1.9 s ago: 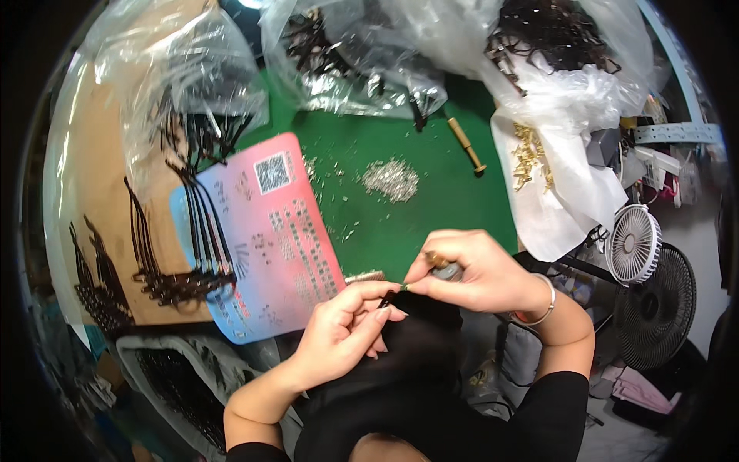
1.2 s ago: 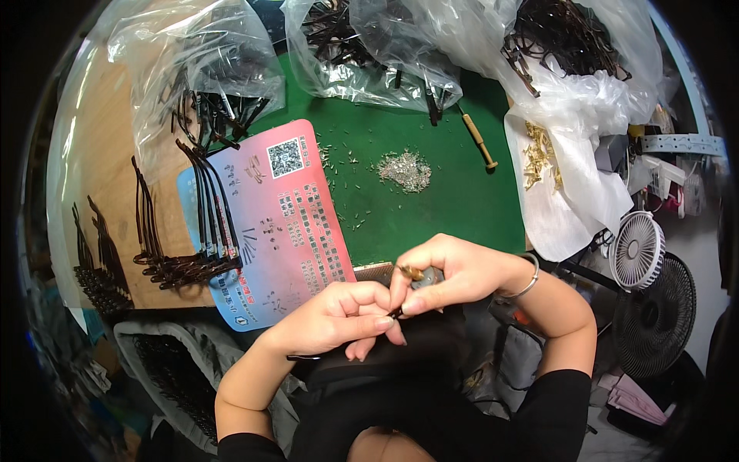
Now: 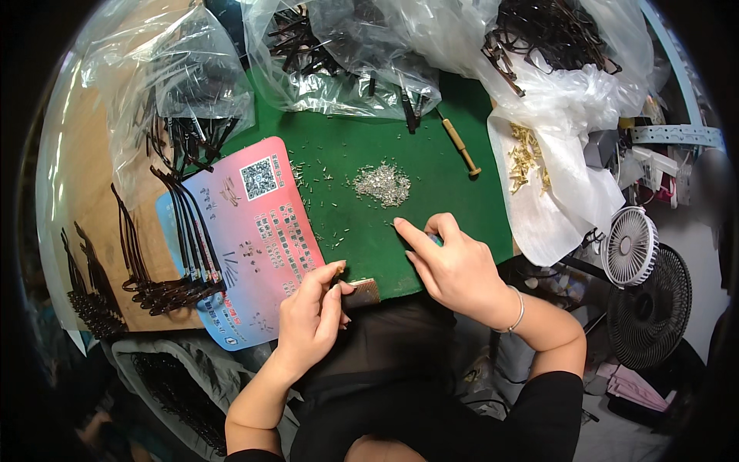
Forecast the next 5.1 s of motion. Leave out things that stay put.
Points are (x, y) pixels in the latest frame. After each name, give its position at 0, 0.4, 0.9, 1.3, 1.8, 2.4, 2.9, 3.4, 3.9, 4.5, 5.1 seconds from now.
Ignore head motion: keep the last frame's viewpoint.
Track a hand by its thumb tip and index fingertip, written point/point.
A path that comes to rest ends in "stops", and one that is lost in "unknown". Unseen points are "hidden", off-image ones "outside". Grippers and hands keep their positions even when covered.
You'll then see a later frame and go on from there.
small brass-tipped screwdriver with blue cap: (434, 239) (428, 242) (423, 243) (394, 260) (355, 282) (405, 281) (406, 257) (517, 139) (440, 265) (418, 280) (420, 247)
dark eyeglass temple arm: (338, 289) (337, 291) (329, 285) (331, 286) (331, 280) (328, 258) (375, 87) (275, 330) (315, 319) (352, 308) (326, 290)
dark eyeglass temple arm: hidden hidden hidden hidden hidden hidden hidden (308, 277) (338, 322) (367, 360) (342, 279)
left hand: (334, 288)/(339, 264) (332, 290)/(338, 268) (332, 284)/(337, 263) (337, 279)/(336, 259) (333, 278)/(334, 254) (322, 258)/(323, 233) (370, 94)/(369, 81) (315, 308)/(305, 292) (373, 310)/(386, 287) (373, 303)/(383, 283) (333, 295)/(342, 267)
right hand: (419, 255)/(406, 226) (420, 258)/(398, 226) (418, 257)/(395, 231) (371, 303)/(358, 281) (362, 297)/(353, 278) (388, 301)/(374, 265) (403, 275)/(397, 249) (514, 145)/(519, 144) (416, 280)/(413, 271) (378, 282)/(382, 275) (413, 269)/(409, 233)

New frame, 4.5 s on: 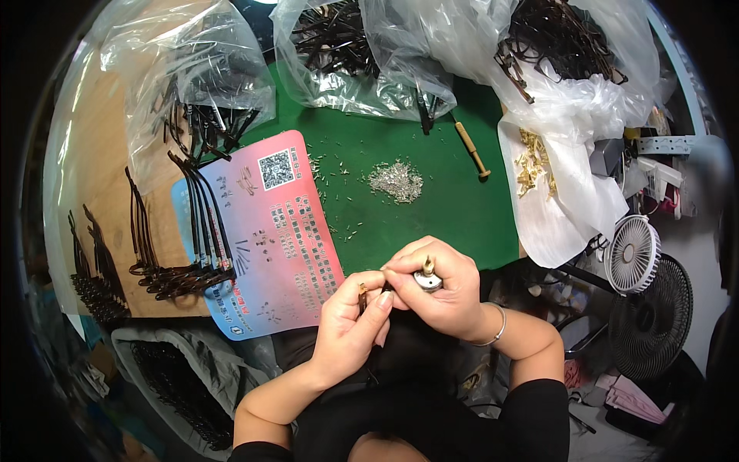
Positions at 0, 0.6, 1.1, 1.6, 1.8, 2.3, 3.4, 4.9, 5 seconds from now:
small brass-tipped screwdriver with blue cap: (428, 274) (430, 244) (435, 237) (430, 242) (414, 251) (371, 273) hidden (372, 313) (372, 313)
dark eyeglass temple arm: (363, 300) (336, 284) (344, 276) (337, 274) (339, 275) (341, 272) hidden (304, 286) (304, 286)
dark eyeglass temple arm: (375, 352) (352, 273) (358, 258) (350, 261) (351, 257) (350, 253) (273, 349) (240, 264) (240, 260)
brown eyeglass front frame: hidden hidden hidden hidden hidden hidden (516, 87) (332, 298) (332, 297)
left hand: (383, 295)/(394, 277) (342, 289)/(353, 262) (346, 277)/(357, 247) (345, 277)/(351, 253) (346, 272)/(349, 247) (342, 274)/(347, 245) (278, 318)/(305, 244) (311, 254)/(308, 247) (310, 253)/(309, 247)
right hand: (390, 274)/(394, 268) (422, 266)/(420, 231) (424, 257)/(409, 223) (417, 261)/(402, 231) (381, 293)/(367, 270) (377, 284)/(367, 273) (519, 124)/(523, 115) (368, 322)/(356, 306) (368, 323)/(355, 306)

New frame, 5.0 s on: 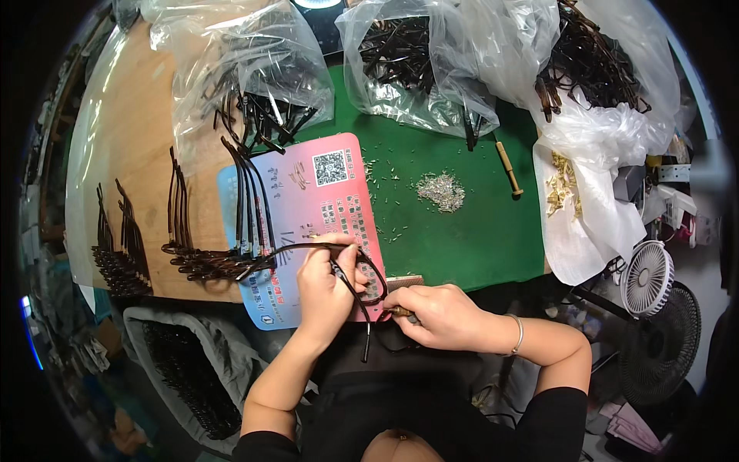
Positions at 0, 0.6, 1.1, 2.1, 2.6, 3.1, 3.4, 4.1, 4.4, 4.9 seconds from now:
small brass-tipped screwdriver with blue cap: (405, 313) (425, 283) (441, 258) (419, 268) (416, 265) (410, 259) (409, 261) (451, 250) (449, 251) (454, 260)
dark eyeglass temple arm: (344, 281) (356, 293) (364, 295) (358, 293) (360, 295) (360, 292) (362, 293) (309, 290) (361, 361) (336, 344)
dark eyeglass temple arm: (283, 249) (317, 292) (329, 296) (315, 259) (312, 268) (314, 257) (314, 261) (289, 198) (278, 238) (284, 176)
brown eyeglass front frame: (369, 295) (369, 313) (378, 316) (368, 316) (372, 317) (372, 316) (375, 317) (358, 246) (350, 253) (351, 237)
left hand: (354, 250)/(352, 244) (349, 263)/(359, 251) (354, 269)/(368, 252) (351, 271)/(369, 250) (350, 263)/(368, 250) (353, 267)/(369, 249) (352, 266)/(368, 249) (341, 271)/(338, 241) (377, 320)/(378, 314) (377, 302)/(375, 296)
right hand: (400, 323)/(390, 305) (422, 281)/(419, 240) (435, 274)/(417, 242) (411, 285)/(392, 264) (408, 286)/(391, 266) (405, 278)/(397, 258) (407, 277)/(400, 258) (441, 268)/(427, 239) (439, 268)/(426, 238) (436, 282)/(417, 255)

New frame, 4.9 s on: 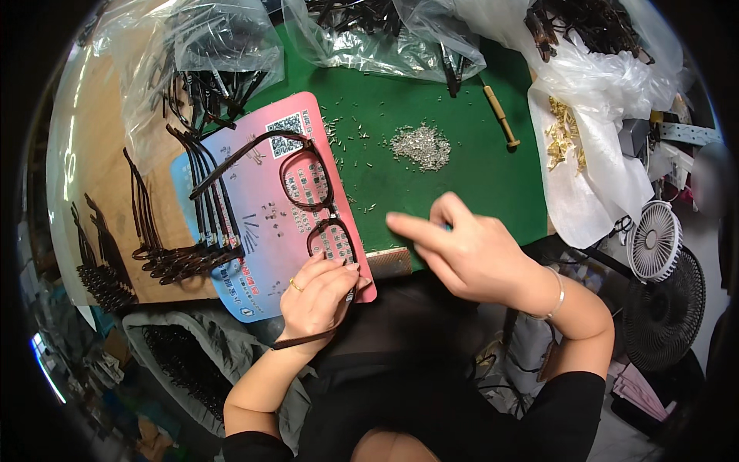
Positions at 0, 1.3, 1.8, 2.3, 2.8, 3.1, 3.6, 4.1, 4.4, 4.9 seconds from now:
small brass-tipped screwdriver with blue cap: (445, 228) (384, 267) (391, 259) (398, 252) (418, 236) (429, 228) (440, 224) (437, 215) (428, 217) (435, 219)
dark eyeglass temple arm: (321, 334) (323, 344) (321, 343) (223, 261) (116, 321) hidden hidden hidden hidden hidden
dark eyeglass temple arm: (239, 154) (243, 139) (247, 139) (254, 106) (177, 315) hidden hidden hidden hidden hidden
brown eyeglass front frame: (323, 211) (329, 209) (329, 208) (306, 220) (169, 360) hidden hidden hidden hidden hidden
nested stack of brown eyeglass frames: (189, 254) (189, 254) (189, 254) (189, 254) (189, 254) (186, 245) (189, 271) (101, 244) stops
left hand: (362, 281)/(357, 276) (356, 276)/(349, 276) (357, 276)/(347, 281) (330, 291)/(315, 278) (145, 356)/(154, 366) (240, 264)/(222, 257) (195, 292)/(179, 275) (102, 256)/(94, 238) (187, 101)/(176, 89) (230, 58)/(206, 39)
right hand: (426, 254)/(400, 225) (401, 279)/(378, 260) (399, 277)/(385, 259) (411, 266)/(398, 235) (414, 251)/(403, 227) (422, 244)/(415, 221) (431, 236)/(426, 217) (429, 230)/(426, 210) (419, 228)/(418, 208) (429, 233)/(423, 213)

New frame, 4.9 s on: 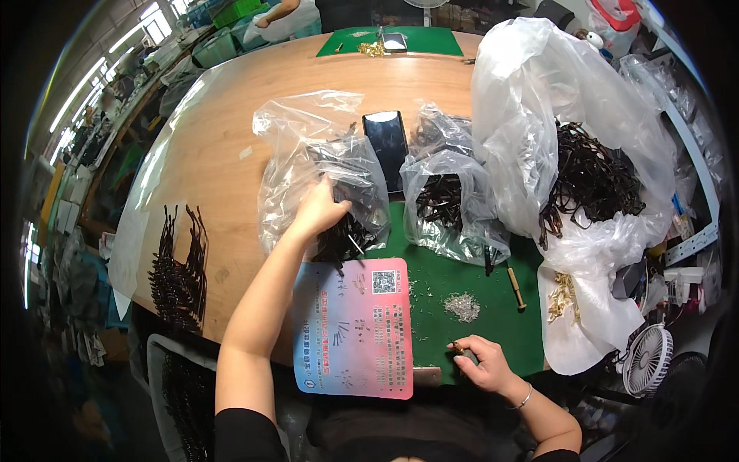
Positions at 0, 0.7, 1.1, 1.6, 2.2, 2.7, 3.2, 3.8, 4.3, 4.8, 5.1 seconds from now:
small brass-tipped screwdriver with blue cap: (462, 351) (466, 342) (522, 324) (573, 292) (561, 283) (559, 289) (567, 285) hidden hidden (499, 350) (499, 350)
dark eyeglass temple arm: hidden hidden (340, 286) (352, 322) (397, 325) (396, 312) (395, 300) hidden hidden (460, 352) (459, 358)
left hand: (352, 206)/(336, 180) (326, 228)/(321, 205) (357, 287)/(355, 282) (368, 320)/(371, 311) (397, 336)/(401, 310) (383, 216)/(382, 202) (400, 306)/(407, 281) (149, 302)/(148, 297) (410, 355)/(421, 337) (467, 356)/(477, 337) (459, 362)/(470, 347)
right hand: (456, 359)/(455, 347) (459, 350)/(459, 339) (520, 330)/(516, 328) (567, 295)/(572, 297) (553, 290)/(558, 288) (549, 296)/(556, 297) (560, 295)/(566, 291) (495, 347)/(497, 339) (479, 343)/(483, 338) (468, 342)/(475, 340) (462, 353)/(465, 347)

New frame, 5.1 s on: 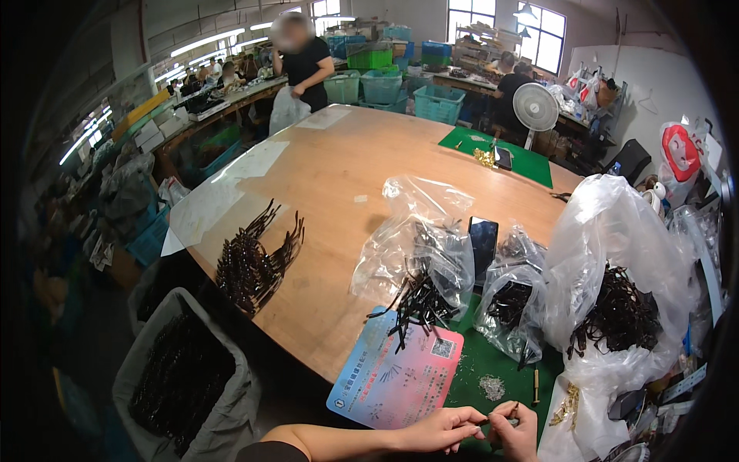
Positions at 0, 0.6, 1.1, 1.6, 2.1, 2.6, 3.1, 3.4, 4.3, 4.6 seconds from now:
small brass-tipped screwdriver with blue cap: (513, 419) (474, 434) (495, 422) (499, 426) (498, 425) (481, 424) (462, 423) (450, 421) (466, 429) (477, 432)
dark eyeglass temple arm: (473, 425) (441, 430) (431, 414) (433, 416) (431, 417) (434, 414) (435, 415) (436, 413) (433, 404) (506, 372)
left hand: (474, 426)/(484, 420) (433, 432)/(446, 423) (431, 415)/(442, 405) (429, 417)/(443, 407) (429, 418)/(440, 410) (436, 415)/(445, 405) (436, 415)/(445, 404) (435, 414)/(446, 402) (434, 406)/(443, 395) (499, 374)/(509, 367)
right hand: (484, 415)/(487, 412) (460, 441)/(474, 423) (481, 433)/(498, 412) (483, 432)/(490, 411) (483, 431)/(489, 410) (452, 434)/(451, 419) (452, 433)/(452, 418) (451, 428)/(448, 416) (462, 435)/(462, 418) (466, 437)/(473, 424)

